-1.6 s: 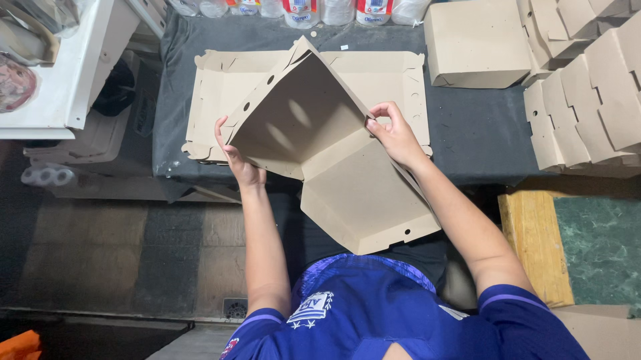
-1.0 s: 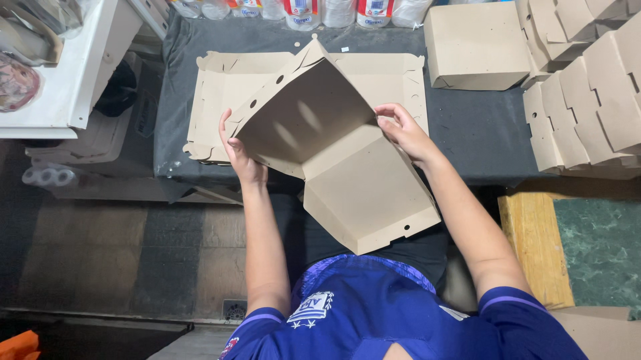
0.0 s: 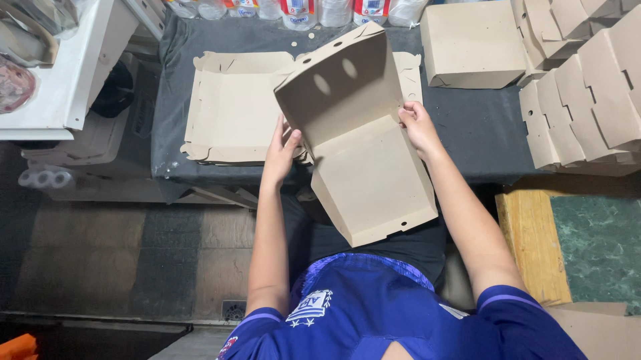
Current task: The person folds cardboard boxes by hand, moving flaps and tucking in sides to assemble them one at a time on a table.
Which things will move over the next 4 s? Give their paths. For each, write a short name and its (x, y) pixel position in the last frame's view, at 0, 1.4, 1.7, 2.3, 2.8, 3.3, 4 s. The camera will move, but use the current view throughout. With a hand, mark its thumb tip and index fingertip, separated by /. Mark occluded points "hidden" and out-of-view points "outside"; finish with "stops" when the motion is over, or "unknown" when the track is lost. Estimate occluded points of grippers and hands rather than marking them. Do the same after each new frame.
brown cardboard box: (356, 135) (367, 101) (366, 106) (370, 109) (359, 108) (360, 116) (369, 131)
left hand: (296, 130)/(272, 110) (315, 150)/(311, 121) (329, 151)/(308, 117) (324, 148)/(306, 124) (320, 139)/(302, 128) (334, 140)/(318, 133) (329, 156)/(300, 114)
right hand: (400, 111)/(399, 106) (423, 106)/(419, 101) (409, 117)/(408, 106) (410, 144)/(417, 117) (405, 128)/(411, 126) (404, 131)/(404, 133) (413, 165)/(419, 118)

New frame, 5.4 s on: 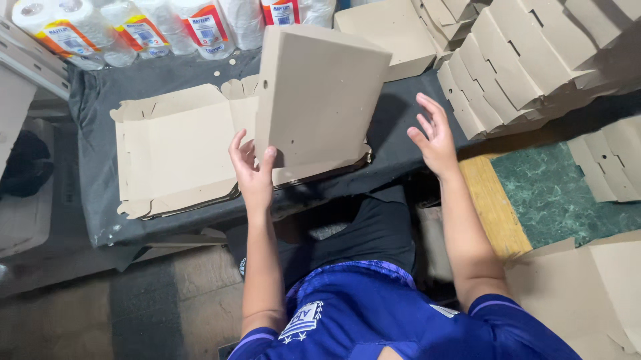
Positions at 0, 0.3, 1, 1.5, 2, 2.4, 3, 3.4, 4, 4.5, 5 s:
brown cardboard box: (319, 100) (322, 66) (377, 21) (393, 14) (395, 14) (393, 16) (392, 18) (392, 26) stops
brown foldable cardboard box blank: (220, 140) (220, 140) (220, 140) (220, 140) (220, 140) (220, 140) (220, 140) (220, 140) (220, 140) (241, 139) (236, 138)
left hand: (276, 150)/(243, 131) (287, 123)/(279, 121) (340, 58)/(335, 65) (359, 41)/(350, 52) (380, 55)/(348, 41) (379, 64)/(350, 43) (371, 75)/(355, 58) (368, 84)/(352, 63) (331, 178)/(331, 157) (324, 164)/(326, 161) (311, 171)/(314, 166)
right hand: (403, 130)/(419, 97) (394, 126)/(396, 112) (383, 127)/(385, 125) (381, 131)/(385, 128) (378, 132)/(384, 128) (376, 134)/(383, 130) (375, 134)/(382, 130) (374, 133)/(381, 129) (372, 135)/(378, 132) (374, 134)/(376, 130) (354, 143)/(345, 127)

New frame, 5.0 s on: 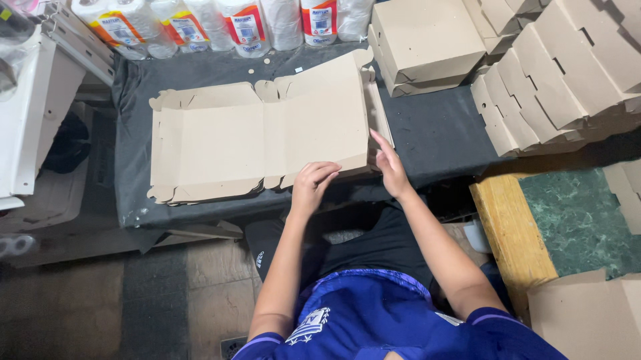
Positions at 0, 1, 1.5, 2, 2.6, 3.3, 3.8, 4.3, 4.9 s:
brown foldable cardboard box blank: (266, 135) (263, 139) (262, 133) (271, 136) (301, 132) stops
left hand: (338, 172)/(341, 168) (333, 158)/(338, 158) (348, 174)/(350, 172) (347, 180)/(347, 173) (320, 191)/(322, 189) (317, 191)/(320, 192) (321, 185)/(324, 185) (327, 186)/(329, 185) (316, 195)/(304, 163)
right hand: (382, 149)/(374, 133) (342, 176)/(350, 161) (351, 166)/(363, 163) (350, 170)/(359, 166) (416, 112)/(400, 110) (397, 117)/(395, 108) (390, 134)/(388, 113) (392, 137)/(391, 113) (412, 125)/(407, 116)

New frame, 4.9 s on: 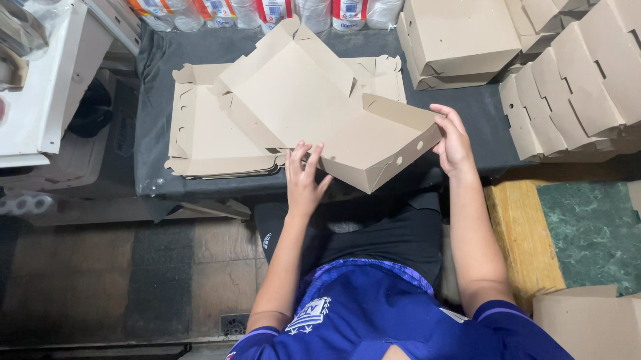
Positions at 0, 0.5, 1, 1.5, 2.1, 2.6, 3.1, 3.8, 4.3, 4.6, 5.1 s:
brown foldable cardboard box blank: (325, 112) (316, 105) (311, 101) (349, 114) (351, 120) (353, 122) (358, 126) (359, 126) (318, 94) (305, 83) (303, 93)
left hand: (332, 179)/(325, 145) (324, 156)/(309, 138) (312, 145)/(280, 120) (336, 144)/(320, 117) (341, 148)/(331, 126) (344, 150)/(335, 126) (354, 167)/(353, 138) (348, 164)/(346, 141) (294, 141)/(269, 122) (257, 138)/(232, 125) (255, 141)/(252, 131)
right hand: (438, 117)/(433, 107) (434, 124)/(427, 117) (427, 130)/(421, 125) (429, 132)/(424, 126) (473, 121)/(464, 111) (449, 129)/(464, 100) (451, 129)/(463, 101) (446, 135)/(461, 103) (418, 137)/(436, 105) (395, 147)/(402, 119) (382, 151)/(382, 130)

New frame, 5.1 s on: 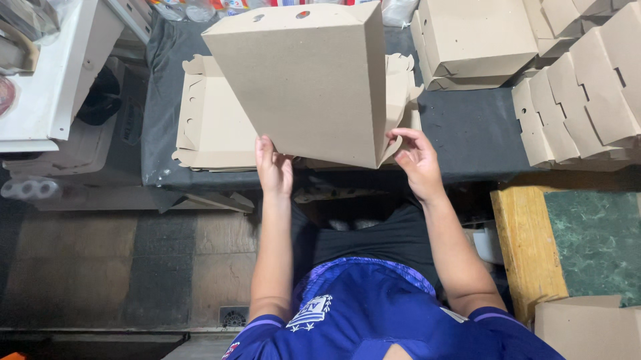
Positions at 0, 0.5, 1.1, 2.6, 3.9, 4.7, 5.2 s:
brown foldable cardboard box blank: (316, 88) (342, 95) (346, 90) (340, 127) (356, 155) (404, 124) (399, 123)
left hand: (264, 135)/(262, 125) (298, 141)/(300, 133) (327, 151)/(302, 133) (275, 121)/(228, 104) (279, 110)/(239, 77) (404, 155)/(396, 122) (393, 174)/(391, 116)
right hand: (394, 151)/(394, 129) (379, 150)/(389, 133) (365, 157)/(381, 130) (349, 171)/(356, 149) (509, 112)/(498, 94) (470, 108)/(450, 111) (444, 109)/(434, 108)

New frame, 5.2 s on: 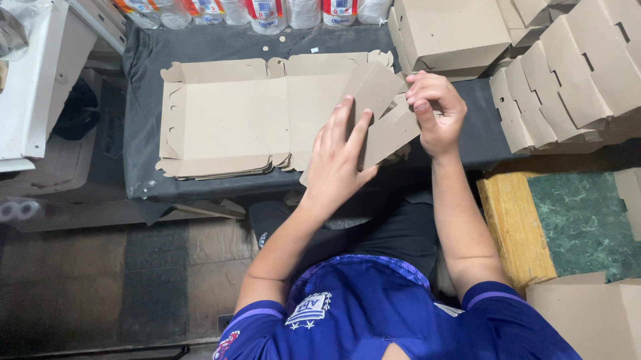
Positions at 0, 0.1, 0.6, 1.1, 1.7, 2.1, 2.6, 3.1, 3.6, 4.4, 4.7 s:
brown foldable cardboard box blank: (376, 118) (375, 118) (327, 99) (307, 103) (327, 103) (340, 102) (347, 123) (344, 119) (346, 125) (339, 133) (340, 132)
left hand: (374, 169)/(367, 112) (371, 168)/(365, 112) (323, 137)/(295, 98) (263, 121)/(243, 95) (279, 136)/(264, 105) (277, 130)/(245, 100) (322, 143)/(295, 86) (316, 136)/(278, 96) (319, 146)/(297, 108) (321, 168)/(310, 131) (319, 166)/(306, 127)
right hand: (417, 101)/(408, 101) (417, 101)/(407, 101) (412, 99)/(403, 78) (378, 105)/(385, 78) (371, 122)/(403, 66) (370, 134)/(391, 69) (367, 147)/(355, 96) (364, 144)/(353, 96) (364, 145)/(353, 100) (366, 152)/(346, 114) (366, 153)/(347, 112)

